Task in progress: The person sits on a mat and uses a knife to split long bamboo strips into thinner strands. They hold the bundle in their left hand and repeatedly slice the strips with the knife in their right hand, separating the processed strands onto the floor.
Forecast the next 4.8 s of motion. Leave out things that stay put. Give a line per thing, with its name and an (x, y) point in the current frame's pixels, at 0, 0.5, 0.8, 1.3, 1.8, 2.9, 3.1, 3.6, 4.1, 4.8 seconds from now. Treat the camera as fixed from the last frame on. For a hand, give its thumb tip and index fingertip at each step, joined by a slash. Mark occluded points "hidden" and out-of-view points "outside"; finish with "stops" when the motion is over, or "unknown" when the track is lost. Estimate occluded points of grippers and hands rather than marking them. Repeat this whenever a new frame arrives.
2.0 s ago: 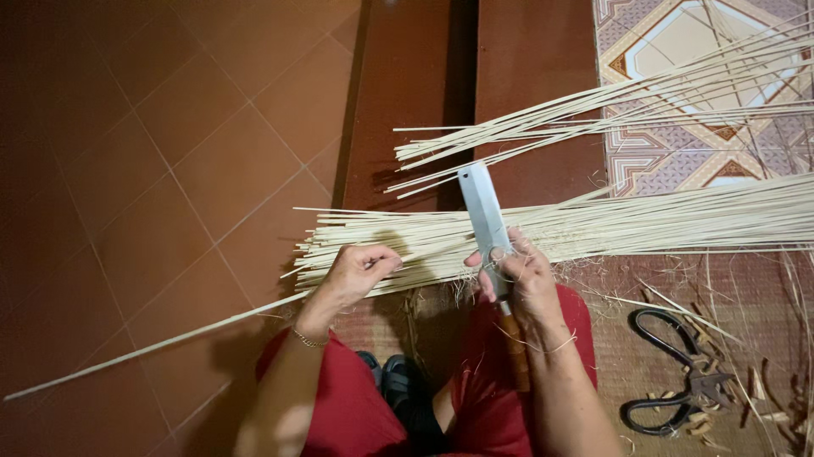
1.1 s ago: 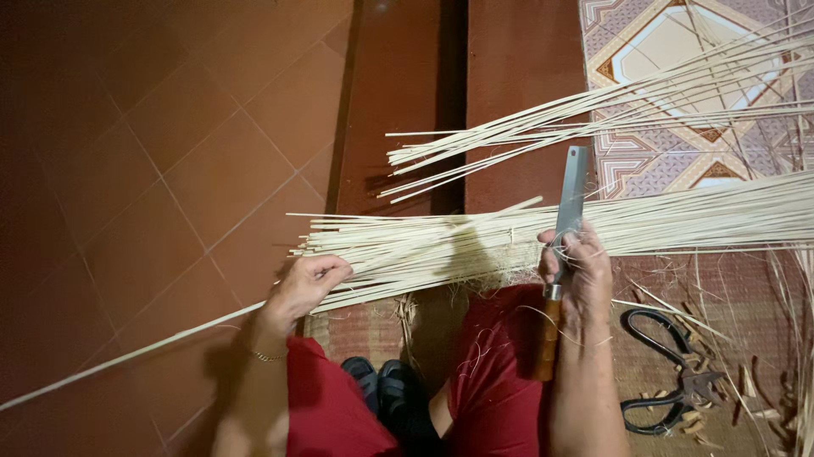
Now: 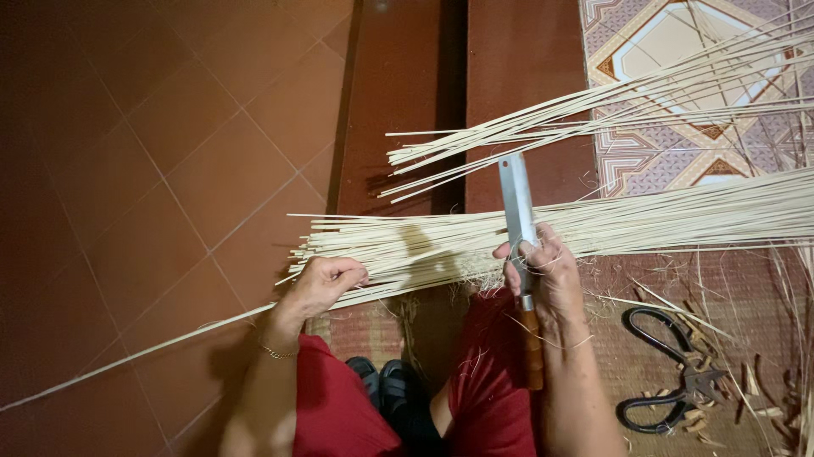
wooden-handled knife: (521, 239) (539, 232) (449, 265) (460, 257) (504, 242) (453, 261) (459, 258) (470, 254) (538, 237) (464, 257)
long bamboo strip: (273, 306) (278, 301) (290, 302) (288, 298) (280, 297) (282, 303) (281, 308) (279, 307) (265, 314) (298, 303)
left hand: (363, 273)/(367, 278) (365, 265)/(364, 265) (385, 262)/(382, 264) (384, 265)/(379, 267) (373, 267)/(368, 269) (378, 258)/(373, 264) (379, 259)/(375, 265) (377, 261)/(374, 268) (371, 258)/(366, 264) (398, 263)/(396, 267)
right hand: (525, 241)/(520, 221) (541, 239)/(538, 208) (450, 269)/(448, 239) (463, 262)/(458, 244) (505, 244)/(502, 218) (456, 269)/(463, 222) (458, 265)/(469, 216) (470, 260)/(481, 211) (536, 239)/(558, 196) (467, 258)/(462, 228)

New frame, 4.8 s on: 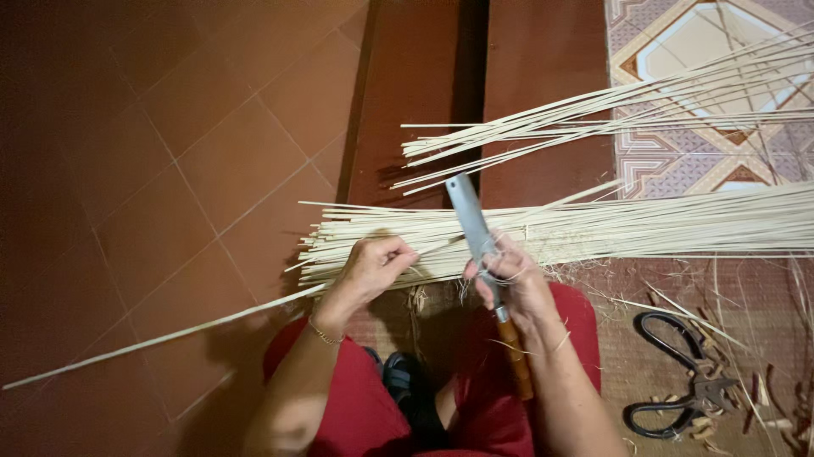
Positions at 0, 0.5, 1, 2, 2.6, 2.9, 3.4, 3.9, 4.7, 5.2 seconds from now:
wooden-handled knife: (482, 253) (595, 233) (473, 256) (609, 268) (460, 267) (506, 243) (437, 274) (437, 272) (479, 255) (515, 245)
long bamboo strip: (313, 291) (354, 264) (431, 249) (455, 249) (425, 252) (443, 245) (477, 236) (479, 241) (494, 240) (484, 241)
left hand: (414, 256)/(412, 259) (365, 262)/(361, 267) (424, 252)/(425, 255) (377, 271)/(370, 266) (400, 260)/(411, 251) (358, 267)/(358, 265) (387, 268)/(389, 269) (390, 273)/(391, 269) (370, 275)/(369, 274) (333, 274)/(329, 281)
right hand: (486, 254)/(481, 224) (601, 236)/(587, 205) (475, 258)/(465, 241) (631, 228)/(617, 196) (463, 267)/(455, 242) (510, 246)/(501, 240) (437, 279)/(432, 259) (440, 278)/(436, 264) (484, 260)/(480, 252) (516, 249)/(513, 241)

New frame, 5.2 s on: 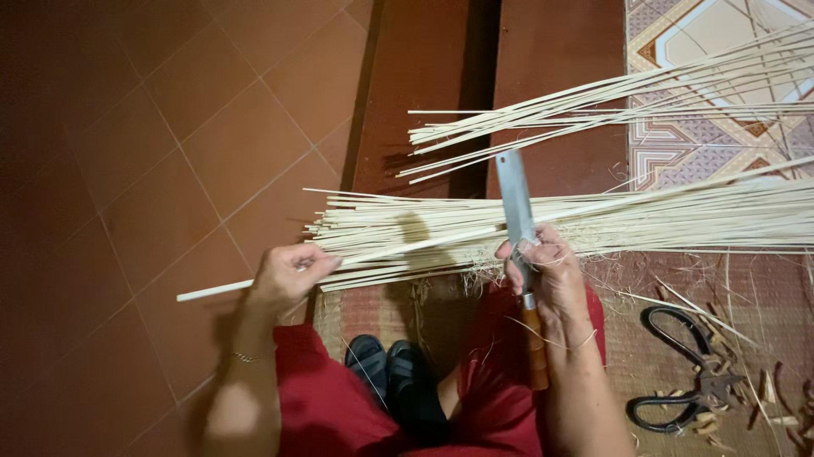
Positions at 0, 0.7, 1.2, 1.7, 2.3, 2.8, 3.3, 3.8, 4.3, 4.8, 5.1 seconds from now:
wooden-handled knife: (521, 235) (479, 253) (451, 261) (477, 250) (498, 242) (493, 245) (533, 231) (448, 261) (457, 251) (478, 247) (506, 237)
long bamboo strip: (490, 231) (505, 212) (508, 223) (510, 226) (514, 225) (512, 225) (493, 228) (462, 241) (435, 246) (440, 244) (433, 245)
left hand: (335, 263)/(331, 270) (362, 252)/(355, 261) (402, 260)/(398, 255) (384, 259)/(380, 259) (364, 255)/(361, 257) (361, 258)/(358, 258) (324, 253)/(319, 262) (396, 263)/(396, 258) (399, 255)/(398, 254) (379, 259)/(379, 258) (370, 259)/(370, 257)
right hand: (522, 239)/(520, 231) (485, 258)/(482, 220) (451, 267)/(450, 251) (480, 255)/(475, 244) (501, 247)/(496, 234) (497, 250)/(494, 236) (539, 236)/(542, 222) (448, 268)/(443, 251) (462, 258)/(456, 245) (481, 254)/(478, 242) (509, 242)/(509, 232)

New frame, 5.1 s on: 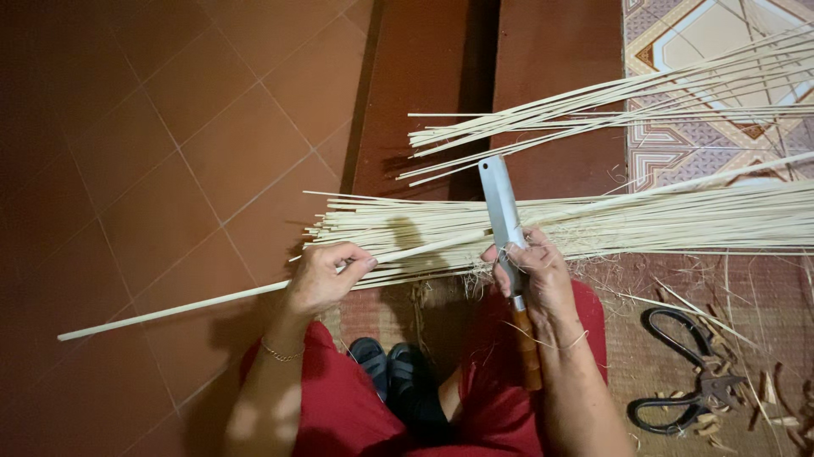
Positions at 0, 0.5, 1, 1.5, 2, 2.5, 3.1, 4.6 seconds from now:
wooden-handled knife: (507, 239) (509, 239) (461, 254) (497, 241) (519, 235) (453, 257) (494, 243) (466, 251)
long bamboo strip: (435, 246) (428, 245) (415, 251) (400, 256) (395, 253) (387, 261) (380, 264) (351, 276)
left hand: (371, 260)/(372, 258) (354, 260)/(355, 257) (408, 256)/(408, 254) (381, 261)/(382, 259) (360, 262)/(360, 262) (412, 253)/(414, 251) (397, 258)/(398, 256) (424, 251)/(427, 250)
right hand: (511, 243)/(511, 234) (512, 241)/(514, 228) (463, 258)/(456, 247) (500, 244)/(494, 235) (522, 238)/(519, 228) (455, 262)/(450, 249) (494, 248)/(486, 234) (468, 259)/(467, 243)

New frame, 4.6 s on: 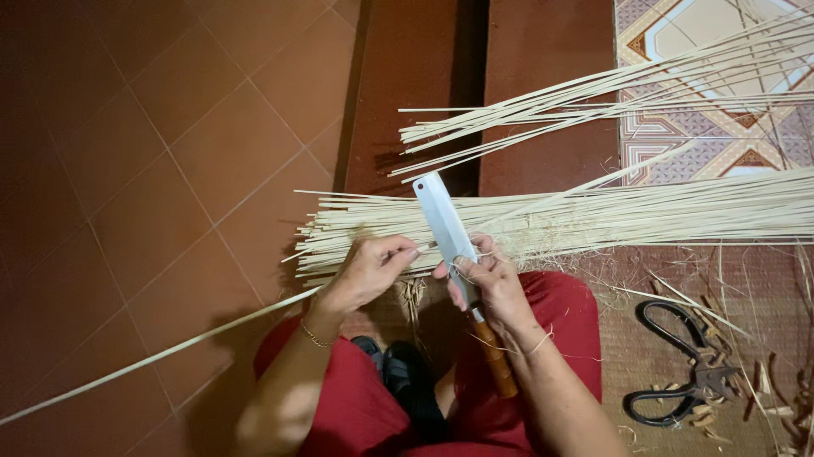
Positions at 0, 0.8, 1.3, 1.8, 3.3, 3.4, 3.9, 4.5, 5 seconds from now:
wooden-handled knife: (457, 251) (525, 230) (495, 240) (498, 238) (504, 238) (515, 235) (551, 233) (550, 239) (536, 236)
long bamboo strip: (341, 279) (324, 271) (315, 281) (313, 285) (302, 291) (296, 291) (234, 189) outside (363, 134)
left hand: (415, 253)/(418, 252) (359, 264)/(359, 267) (389, 261)/(392, 260) (385, 263)/(386, 262) (379, 265)/(382, 263) (374, 266)/(378, 264) (288, 168)/(296, 158) outside (146, 222)/(163, 218)
right hand: (459, 259)/(458, 243) (530, 236)/(523, 225) (494, 246)/(487, 230) (500, 245)/(491, 226) (505, 243)/(494, 224) (519, 239)/(509, 217) (555, 230)/(547, 212) (556, 237)/(547, 216) (545, 238)/(529, 207)

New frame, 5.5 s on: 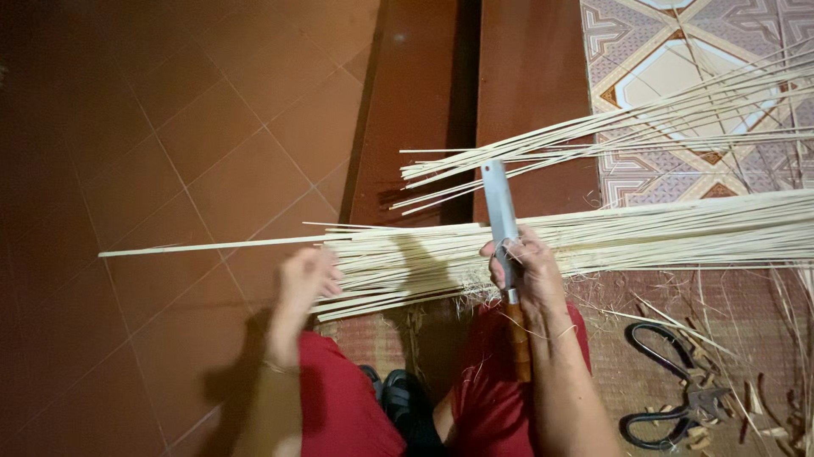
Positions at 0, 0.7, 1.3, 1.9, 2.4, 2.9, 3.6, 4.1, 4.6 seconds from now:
wooden-handled knife: (505, 240) (468, 260) (498, 248) (510, 247) (476, 259) (471, 256) (501, 248) (516, 244) (448, 266)
long bamboo strip: (439, 230) (431, 254) (421, 257) (399, 257) (392, 266) (387, 273) (385, 268) (366, 267) (366, 286)
left hand: (324, 247)/(328, 247) (429, 255)/(429, 258) (395, 262)/(393, 262) (358, 267)/(357, 269) (408, 267)/(410, 266) (419, 266)/(419, 267) (387, 271)/(387, 272) (361, 275)/(364, 274) (415, 268)/(417, 272)
right hand: (509, 237)/(500, 223) (471, 261)/(469, 249) (500, 250)/(497, 245) (517, 247)/(513, 244) (479, 260)/(476, 252) (474, 260)/(468, 255) (507, 251)/(498, 250) (517, 246)/(506, 246) (454, 269)/(442, 259)

